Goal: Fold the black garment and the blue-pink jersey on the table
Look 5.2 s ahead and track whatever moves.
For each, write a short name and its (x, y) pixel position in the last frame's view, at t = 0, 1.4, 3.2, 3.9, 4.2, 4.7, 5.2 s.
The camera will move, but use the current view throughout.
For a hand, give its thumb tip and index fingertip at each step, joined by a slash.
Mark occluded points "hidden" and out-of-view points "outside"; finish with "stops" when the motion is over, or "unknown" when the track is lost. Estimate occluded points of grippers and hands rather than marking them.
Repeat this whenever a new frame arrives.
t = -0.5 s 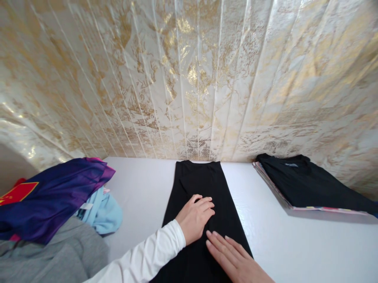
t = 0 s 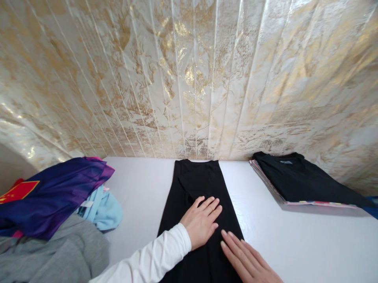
black T-shirt: (200, 216) (197, 209) (199, 208) (199, 197) stops
left hand: (220, 225)/(224, 208) (177, 213)/(187, 197) (193, 238)/(200, 216) (219, 202)/(221, 188) (218, 203)/(221, 187) (217, 194)/(214, 178) (191, 176)/(189, 178)
right hand: (231, 271)/(219, 246) (212, 251)/(206, 220) (216, 202)/(203, 197) (217, 167)/(214, 167) (216, 162)/(217, 165) (220, 165)/(213, 164) (212, 173)/(208, 163)

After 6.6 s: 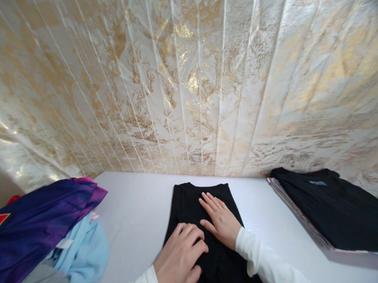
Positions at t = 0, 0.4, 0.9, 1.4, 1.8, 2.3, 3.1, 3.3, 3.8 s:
black T-shirt: (207, 232) (206, 232) (203, 229) (202, 225) (202, 226) (203, 224) (206, 226) stops
left hand: (198, 265)/(207, 256) (216, 273)/(208, 264) (193, 224)/(195, 206) (179, 184)/(178, 182) (177, 186)/(177, 182) (178, 181)/(180, 182) (236, 239)/(234, 209) (238, 241)/(233, 208) (233, 232)/(229, 205)

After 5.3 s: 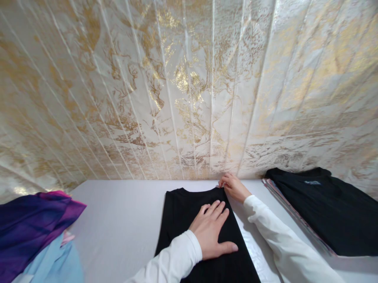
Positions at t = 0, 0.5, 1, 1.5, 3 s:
black T-shirt: (201, 235) (197, 233) (202, 232) (201, 231) (203, 255)
left hand: (242, 254)/(232, 212) (170, 195)/(174, 193) (184, 197)/(188, 191) (206, 215)/(206, 206) (196, 218)/(192, 217)
right hand: (228, 186)/(220, 188) (197, 223)/(196, 204) (230, 195)/(220, 190) (231, 194)/(225, 195) (210, 202)/(200, 201)

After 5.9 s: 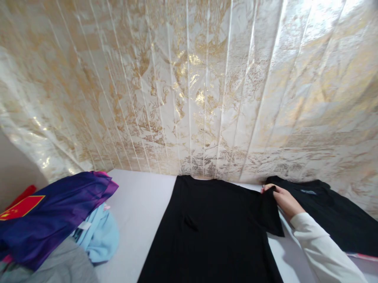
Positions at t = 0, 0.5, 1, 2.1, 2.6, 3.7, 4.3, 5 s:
black T-shirt: (214, 230) (209, 225) (202, 217) (203, 215) (201, 215) (200, 212) (201, 214) (204, 216)
right hand: (265, 190)/(265, 192) (232, 184)/(228, 182) (235, 180)/(226, 175) (226, 183)/(223, 182) (219, 199)/(210, 195) (235, 186)/(227, 179) (223, 181)/(220, 182) (226, 183)/(221, 180)

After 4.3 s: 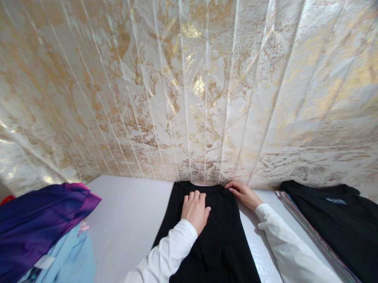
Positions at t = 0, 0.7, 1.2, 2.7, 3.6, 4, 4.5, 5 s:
black T-shirt: (204, 233) (207, 236) (204, 235) (206, 242) (208, 254) (208, 271) (207, 279) (207, 275)
left hand: (210, 208)/(208, 198) (199, 206)/(204, 198) (220, 227)/(220, 206) (191, 204)/(190, 199) (195, 209)/(194, 201) (216, 266)/(222, 254) (217, 258)/(221, 259) (218, 265)/(223, 261)
right hand: (229, 189)/(225, 189) (232, 191)/(226, 187) (222, 213)/(224, 198) (222, 216)/(226, 199) (215, 267)/(210, 231) (248, 237)/(232, 216) outside outside

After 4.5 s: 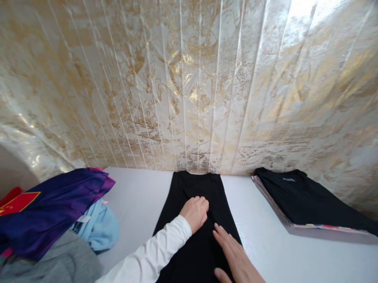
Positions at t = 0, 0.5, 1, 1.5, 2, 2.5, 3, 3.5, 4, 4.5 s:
black T-shirt: (197, 226) (197, 224) (198, 230) (198, 233) (195, 232) (195, 225) (197, 216) (196, 211) stops
left hand: (205, 213)/(207, 214) (205, 217)/(208, 214) (205, 235)/(214, 226) outside outside (182, 269)/(191, 245) (214, 253)/(211, 218) (205, 221)/(206, 226) (210, 211)/(210, 200) (191, 185)/(188, 177)
right hand: (221, 267)/(212, 233) (213, 273)/(212, 232) (234, 240)/(227, 218) (223, 239)/(217, 217) (223, 251)/(218, 223) (217, 253)/(213, 223) (225, 211)/(219, 197) (198, 198)/(199, 185) (207, 191)/(213, 180) (208, 191)/(217, 181)

